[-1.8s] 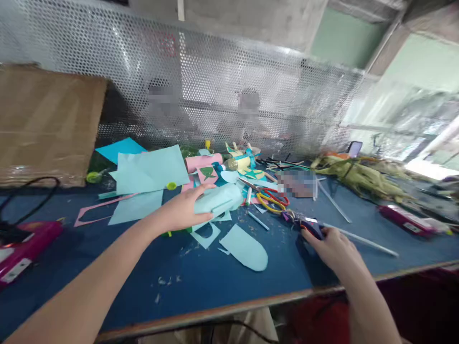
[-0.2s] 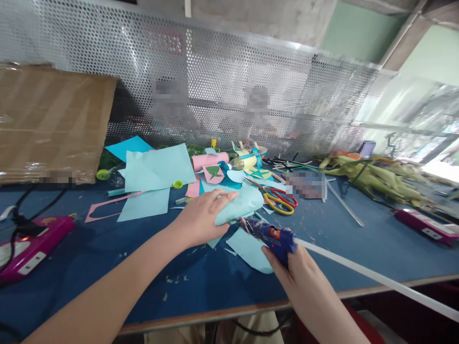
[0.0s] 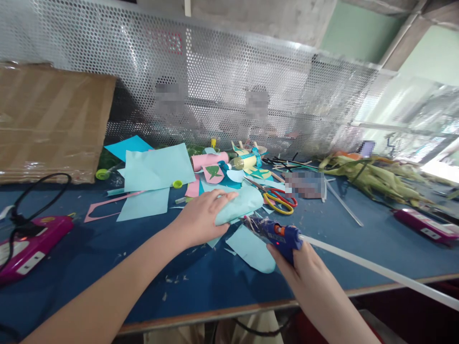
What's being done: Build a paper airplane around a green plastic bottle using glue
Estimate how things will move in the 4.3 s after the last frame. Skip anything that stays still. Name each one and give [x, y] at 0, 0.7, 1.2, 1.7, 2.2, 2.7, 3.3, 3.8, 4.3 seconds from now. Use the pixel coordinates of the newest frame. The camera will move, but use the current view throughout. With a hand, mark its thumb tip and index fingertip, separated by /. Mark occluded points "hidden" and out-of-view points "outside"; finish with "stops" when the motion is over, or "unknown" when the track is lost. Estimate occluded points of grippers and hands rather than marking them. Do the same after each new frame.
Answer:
dark blue hot glue gun: [281, 236] [277, 237] [279, 236] [285, 249] [286, 245] [272, 246] [277, 239] [272, 242] [282, 234]
right hand: [273, 256]/[273, 233] [273, 258]/[267, 237] [268, 246]/[271, 234] [269, 260]/[263, 255] [268, 253]/[265, 258] [256, 250]/[258, 257] [261, 246]/[264, 254] [257, 250]/[265, 269] [266, 239]/[267, 247]

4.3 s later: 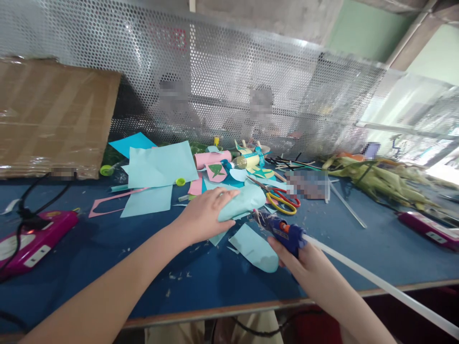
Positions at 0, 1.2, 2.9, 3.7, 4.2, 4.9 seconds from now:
dark blue hot glue gun: [285, 234] [280, 236] [341, 220] [339, 230] stops
light blue rounded paper wing: [254, 247] [254, 247] [254, 247] [253, 248] [261, 233] [258, 231]
right hand: [269, 239]/[270, 247] [263, 244]/[269, 258] [333, 218]/[339, 233] [248, 238]/[250, 230] [253, 214]/[264, 219] [248, 213]/[259, 220]

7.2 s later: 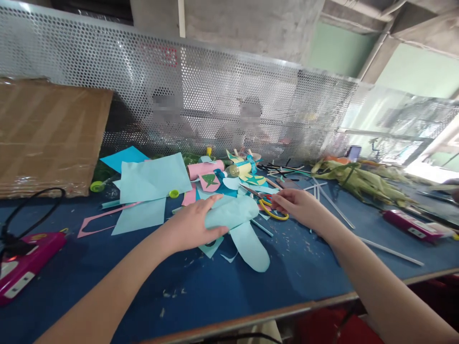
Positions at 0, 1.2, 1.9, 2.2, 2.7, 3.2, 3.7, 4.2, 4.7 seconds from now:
green bottle wrapped in light blue paper: [231, 211] [217, 210] [222, 221] [222, 220] [222, 222] [215, 219] [212, 217] [200, 195] [197, 182]
light blue rounded paper wing: [250, 247] hidden [217, 199] [215, 199] [213, 195] [211, 198] [214, 197] hidden hidden
left hand: [227, 229]/[222, 197] [199, 187]/[192, 179] [212, 209]/[206, 189] [207, 198]/[204, 192] [207, 204]/[203, 194] [206, 202]/[201, 193] [209, 196]/[200, 186] [196, 185]/[191, 180] [191, 177]/[185, 175]
right hand: [270, 198]/[271, 207] [250, 209]/[244, 204] [248, 204]/[242, 202] [225, 201]/[229, 207] [219, 207]/[225, 208] [259, 175]/[258, 178] [259, 191]/[259, 194] [269, 187]/[265, 188] [259, 204]/[264, 195]

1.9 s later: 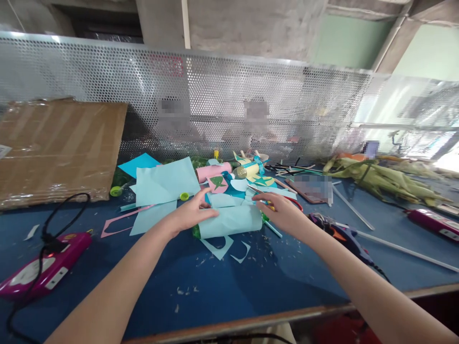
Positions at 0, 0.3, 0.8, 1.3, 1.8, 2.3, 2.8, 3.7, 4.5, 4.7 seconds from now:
green bottle wrapped in light blue paper: [230, 221] [230, 220] [230, 222] [224, 219] [220, 217] [208, 196] [206, 184] [205, 183] [222, 199] [232, 210]
narrow light blue paper strip: [273, 229] [273, 229] [273, 229] [273, 229] [273, 229] [273, 229] [273, 229] [273, 229] [275, 228] [277, 221]
left hand: [221, 210]/[214, 191] [216, 199]/[212, 193] [216, 205]/[211, 195] [214, 203]/[209, 194] [217, 197]/[208, 188] [205, 187]/[200, 182] [199, 180]/[194, 177] [197, 178]/[194, 178] [215, 191]/[209, 187] [227, 202]/[217, 193]
right hand: [256, 204]/[250, 202] [233, 201]/[237, 207] [227, 208]/[233, 209] [267, 175]/[265, 178] [268, 191]/[267, 194] [277, 187]/[274, 188] [267, 204]/[273, 195] [268, 193]/[273, 199] [269, 222]/[275, 220] [279, 220]/[279, 222]

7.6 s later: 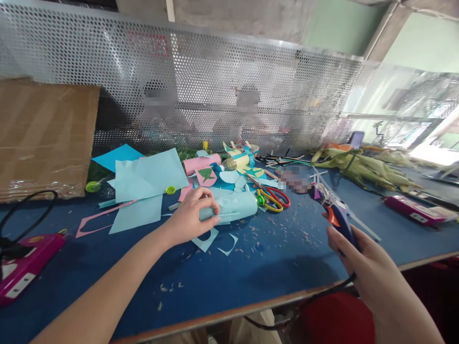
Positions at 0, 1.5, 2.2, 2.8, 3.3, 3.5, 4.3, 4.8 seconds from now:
dark blue hot glue gun: [338, 216] [250, 255] [253, 250] [265, 251] [259, 253] [254, 249] [246, 250] [254, 243]
left hand: [218, 217]/[215, 217] [217, 207]/[214, 213] stops
right hand: [328, 225]/[328, 234] [243, 274]/[238, 258] [246, 264]/[246, 258] [248, 258]/[246, 261] [241, 259]/[243, 245] [239, 255]/[238, 248] [233, 250]/[236, 266] [241, 249]/[247, 264]

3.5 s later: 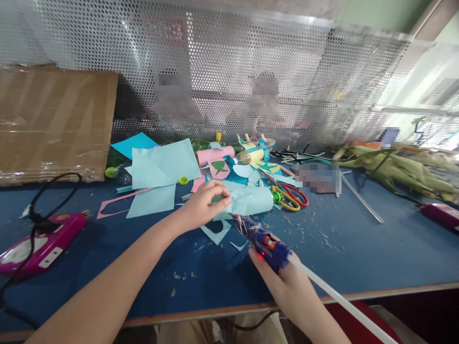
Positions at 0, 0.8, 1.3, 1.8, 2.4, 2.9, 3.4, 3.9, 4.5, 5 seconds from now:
dark blue hot glue gun: [268, 246] [260, 246] [269, 240] [266, 245] [266, 244] [262, 246] [262, 243] [281, 238] [269, 243] [282, 240]
right hand: [253, 250]/[250, 243] [248, 245]/[250, 262] [256, 245]/[261, 260] [252, 247]/[253, 249] [252, 247]/[255, 258] [250, 248]/[252, 256] [248, 245]/[251, 256] [266, 241]/[272, 256] [257, 249]/[259, 242] [266, 242]/[268, 248]

